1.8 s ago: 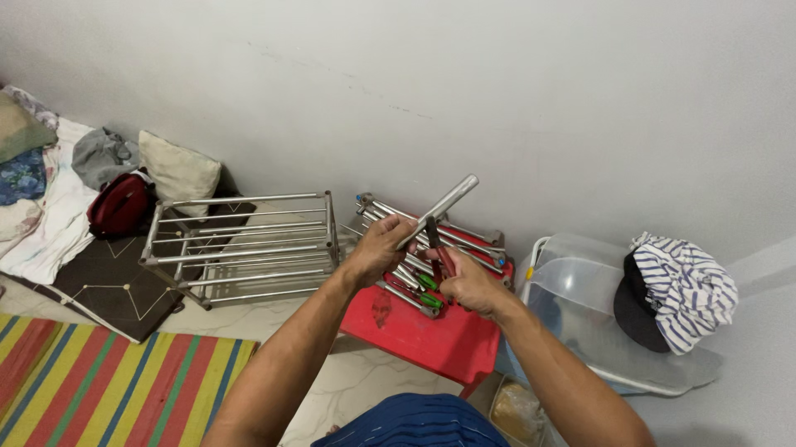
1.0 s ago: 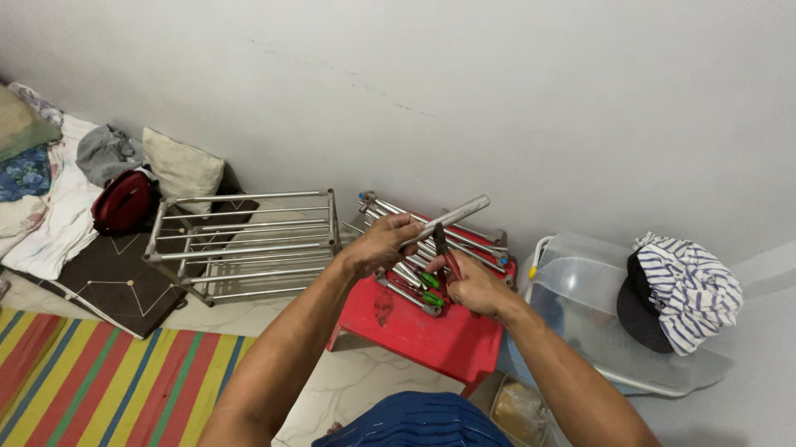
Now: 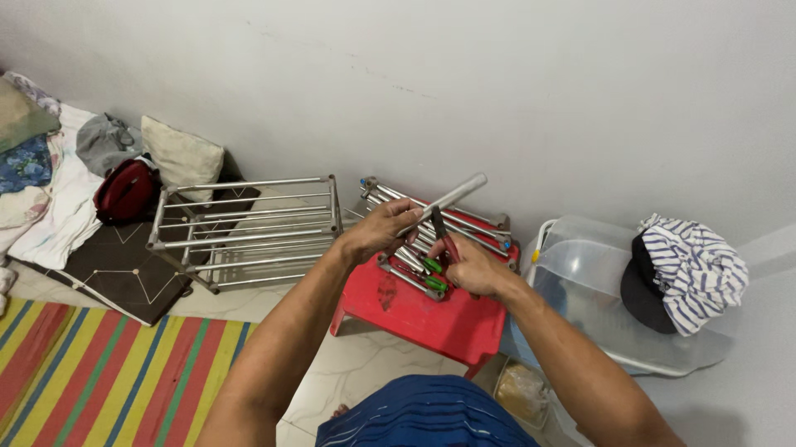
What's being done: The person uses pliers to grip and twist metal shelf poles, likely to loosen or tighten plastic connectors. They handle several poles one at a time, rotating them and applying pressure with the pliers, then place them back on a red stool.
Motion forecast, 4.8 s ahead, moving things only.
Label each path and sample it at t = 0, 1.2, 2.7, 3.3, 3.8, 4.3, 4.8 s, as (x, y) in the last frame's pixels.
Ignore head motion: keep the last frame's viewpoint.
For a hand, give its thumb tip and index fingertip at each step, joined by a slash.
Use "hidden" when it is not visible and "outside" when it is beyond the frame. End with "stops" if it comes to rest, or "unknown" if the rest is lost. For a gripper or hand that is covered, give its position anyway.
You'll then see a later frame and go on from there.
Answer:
short silver metal tube: (442, 204) (428, 186) (438, 184) (444, 191) (440, 166) (449, 173) (449, 176)
red-handled pliers: (445, 238) (437, 224) (447, 226) (445, 237) (446, 232) (451, 233) (453, 233)
left hand: (421, 211)/(428, 220) (421, 203)/(420, 206) (419, 207)/(426, 206) (434, 220)/(433, 225) (445, 194)/(440, 200) (449, 206)/(439, 210) (448, 207)/(436, 200)
right hand: (455, 279)/(437, 259) (446, 264)/(420, 231) (453, 266)/(435, 218) (450, 271)/(437, 233) (445, 270)/(432, 216) (450, 274)/(437, 218) (454, 275)/(440, 221)

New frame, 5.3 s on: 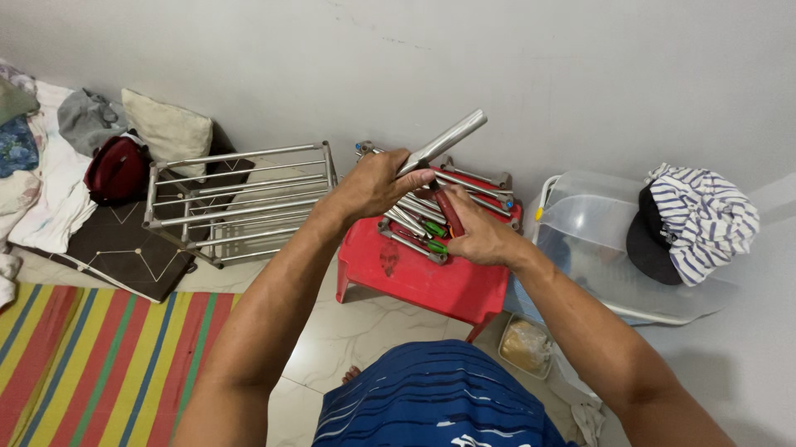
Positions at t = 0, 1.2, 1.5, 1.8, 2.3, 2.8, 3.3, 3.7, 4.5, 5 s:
short silver metal tube: (438, 147) (437, 159) (434, 165) (422, 158) (422, 148) (422, 146) (424, 142) (433, 152) (438, 158) (436, 163)
left hand: (433, 174)/(421, 176) (434, 188)/(414, 195) (433, 190)/(413, 194) (405, 167)/(422, 185) (404, 169)/(421, 166) (399, 163)/(416, 170) (399, 154)/(420, 188) (406, 169)/(413, 183) (420, 174)/(414, 177) (419, 183)/(409, 187)
right hand: (446, 248)/(428, 189) (437, 258)/(427, 209) (446, 259)/(420, 212) (455, 249)/(421, 196) (464, 248)/(428, 187) (459, 249)/(427, 193) (458, 250)/(424, 192) (447, 259)/(431, 203) (458, 256)/(428, 212) (460, 257)/(426, 215)

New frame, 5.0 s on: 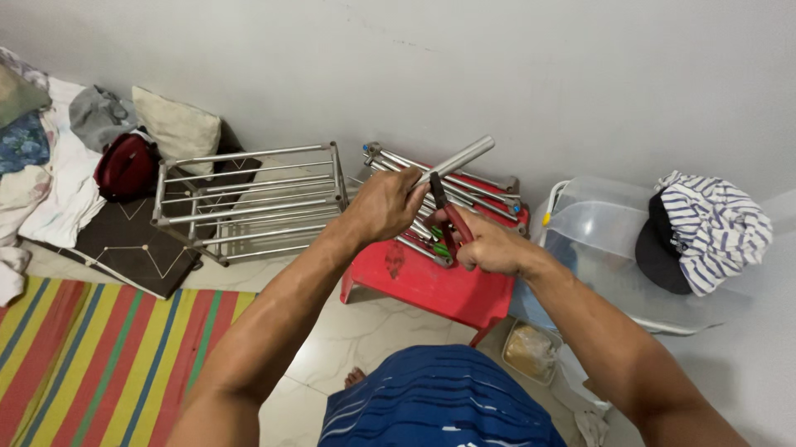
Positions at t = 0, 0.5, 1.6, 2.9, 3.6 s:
short silver metal tube: (444, 168) (441, 169) (438, 173) (404, 155) (405, 156)
red-handled pliers: (449, 214) (449, 212) (445, 214) (455, 189) (450, 197)
left hand: (427, 187)/(417, 191) (426, 189)/(421, 186) (422, 192)/(415, 195) (398, 164)/(417, 160) (402, 166)/(414, 154)
right hand: (467, 262)/(433, 219) (462, 259)/(429, 215) (468, 267)/(429, 229) (430, 197)/(440, 184) (427, 195)/(435, 189)

